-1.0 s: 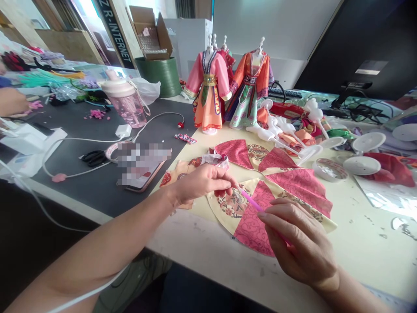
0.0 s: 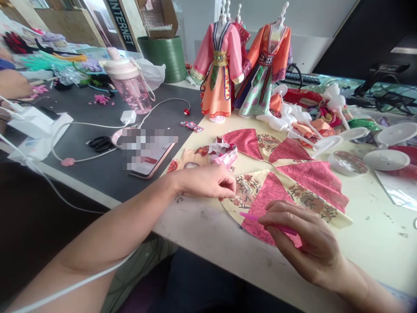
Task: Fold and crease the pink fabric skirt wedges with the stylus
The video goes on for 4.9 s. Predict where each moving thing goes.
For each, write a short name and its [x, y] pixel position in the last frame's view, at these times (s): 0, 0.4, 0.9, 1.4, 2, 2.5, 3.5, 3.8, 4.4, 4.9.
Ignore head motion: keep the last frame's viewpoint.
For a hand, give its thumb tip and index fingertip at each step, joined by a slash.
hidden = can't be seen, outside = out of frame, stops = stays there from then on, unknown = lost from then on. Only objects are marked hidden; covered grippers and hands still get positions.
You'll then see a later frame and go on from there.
pink stylus pen: [262, 221] [259, 220] [262, 222] [263, 223] [267, 223] [266, 225] [239, 210] [238, 211] [239, 206] [274, 177]
left hand: [234, 197]/[231, 202] [226, 204]/[226, 210] [230, 206]/[225, 209] [234, 209]/[225, 206] [234, 206]/[226, 206] [231, 207]/[225, 206] [232, 205]/[228, 208] [230, 205]/[229, 208] [234, 206]/[227, 207] [222, 182]/[221, 185]
right hand: [273, 227]/[260, 226] [273, 227]/[259, 225] [273, 227]/[261, 228] [272, 228]/[260, 228] [278, 228]/[267, 229] [275, 229]/[264, 231] [239, 240]/[234, 223] [238, 239]/[231, 221] [251, 231]/[237, 219] [271, 215]/[261, 194]

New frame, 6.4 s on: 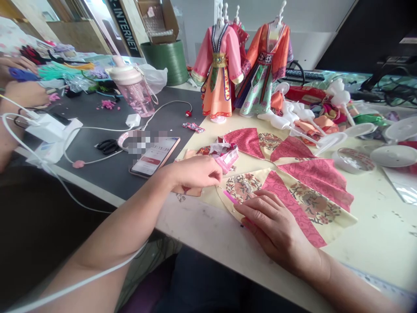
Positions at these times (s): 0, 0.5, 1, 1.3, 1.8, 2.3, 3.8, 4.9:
pink stylus pen: [237, 203] [238, 203] [240, 201] [250, 192] [244, 190] [251, 186] [303, 206] [295, 259]
left hand: [217, 181]/[218, 186] [217, 182]/[218, 186] [217, 182]/[219, 186] [217, 183]/[219, 188] [214, 185]/[217, 189] [212, 176]/[211, 177] [276, 180]/[272, 167] [247, 243]/[255, 238]
right hand: [246, 217]/[235, 209] [247, 217]/[236, 210] [249, 214]/[238, 207] [257, 214]/[245, 203] [255, 213]/[239, 199] [262, 209]/[246, 194] [323, 238]/[315, 227] [329, 297]/[313, 289]

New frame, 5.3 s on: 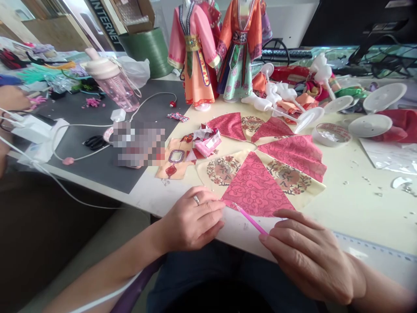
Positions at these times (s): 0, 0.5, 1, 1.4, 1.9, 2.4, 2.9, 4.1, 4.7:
pink stylus pen: [255, 223] [254, 224] [252, 223] [251, 222] [261, 222] [264, 216] [266, 213] [267, 206] [267, 206]
left hand: [222, 223]/[226, 218] [225, 232]/[225, 216] [225, 233]/[226, 217] [227, 235]/[231, 217] [231, 240]/[232, 216] [231, 238]/[239, 213] [227, 232]/[239, 204] [234, 244]/[226, 199] [241, 241]/[231, 200]
right hand: [279, 253]/[263, 245] [277, 250]/[262, 242] [276, 251]/[260, 242] [276, 249]/[259, 241] [280, 247]/[267, 238] [285, 238]/[272, 232] [288, 236]/[275, 230] [285, 227]/[276, 224] [285, 226]/[275, 224]

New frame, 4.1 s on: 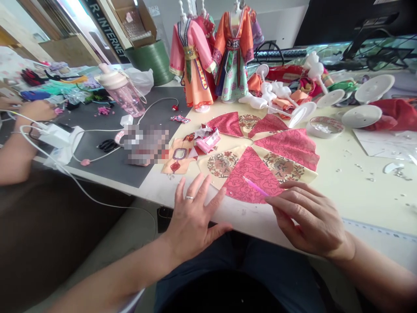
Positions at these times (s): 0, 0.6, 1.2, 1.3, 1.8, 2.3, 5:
pink stylus pen: [259, 190] [259, 189] [258, 189] [258, 189] [259, 189] [260, 189] [316, 120]
left hand: [232, 226]/[225, 188] [239, 223]/[229, 189] [239, 223]/[228, 190] [239, 224]/[229, 190] [240, 223]/[230, 192] [228, 212]/[222, 186] [258, 114]/[261, 110]
right hand: [276, 207]/[266, 203] [276, 206]/[265, 202] [277, 208]/[264, 203] [277, 208]/[264, 203] [277, 207]/[264, 203] [276, 207]/[267, 202] [309, 148]/[303, 141]

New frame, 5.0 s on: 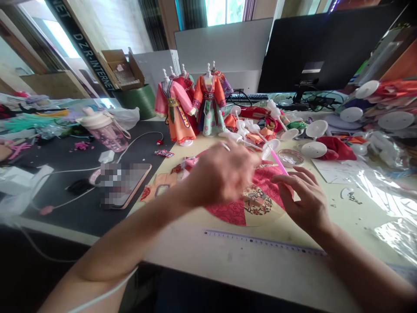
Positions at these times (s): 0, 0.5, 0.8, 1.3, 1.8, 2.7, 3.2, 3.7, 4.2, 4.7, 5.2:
pink stylus pen: [278, 162] [257, 178] [258, 177] [318, 149] [412, 167] [336, 188] [334, 190] [333, 189] [343, 184] [283, 177] [272, 180]
crumpled pink and white packet: [188, 164] [193, 161] [177, 147] [183, 145] [176, 154] stops
left hand: [231, 160]/[235, 154] [185, 162]/[191, 162] [168, 146]/[171, 143] [187, 151]/[185, 141] [228, 166]/[230, 162] [220, 172]/[225, 169] [221, 173]/[229, 170] [222, 174]/[230, 171] [227, 177]/[232, 174] [243, 189]/[248, 192] [241, 189]/[243, 190]
right hand: [279, 184]/[272, 180] [258, 196]/[250, 185] [259, 196]/[251, 187] [313, 171]/[304, 159] [394, 161]/[390, 162] [334, 183]/[335, 189] [332, 184]/[333, 191] [331, 183]/[332, 189] [344, 178]/[344, 185] [287, 169]/[286, 176] [276, 176]/[275, 179]

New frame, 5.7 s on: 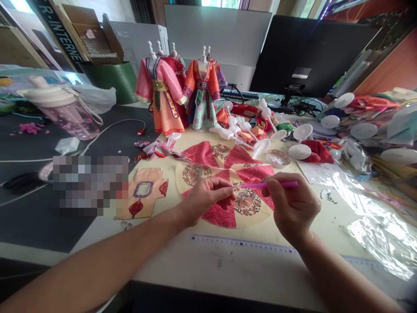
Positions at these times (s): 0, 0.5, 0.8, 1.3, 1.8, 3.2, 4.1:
pink stylus pen: [267, 185] [265, 190] [269, 189] [246, 170] [244, 171] [235, 174] [239, 172]
left hand: [236, 190]/[235, 195] [233, 193]/[232, 194] [233, 191]/[233, 194] [231, 184]/[236, 184] [236, 188]/[242, 187] [235, 187]/[231, 180] [231, 185]/[226, 175]
right hand: [268, 182]/[269, 184] [263, 189]/[265, 187] [268, 189]/[269, 185] [247, 191]/[243, 184] [244, 189]/[240, 187] [240, 191]/[232, 187] [241, 192]/[233, 184]

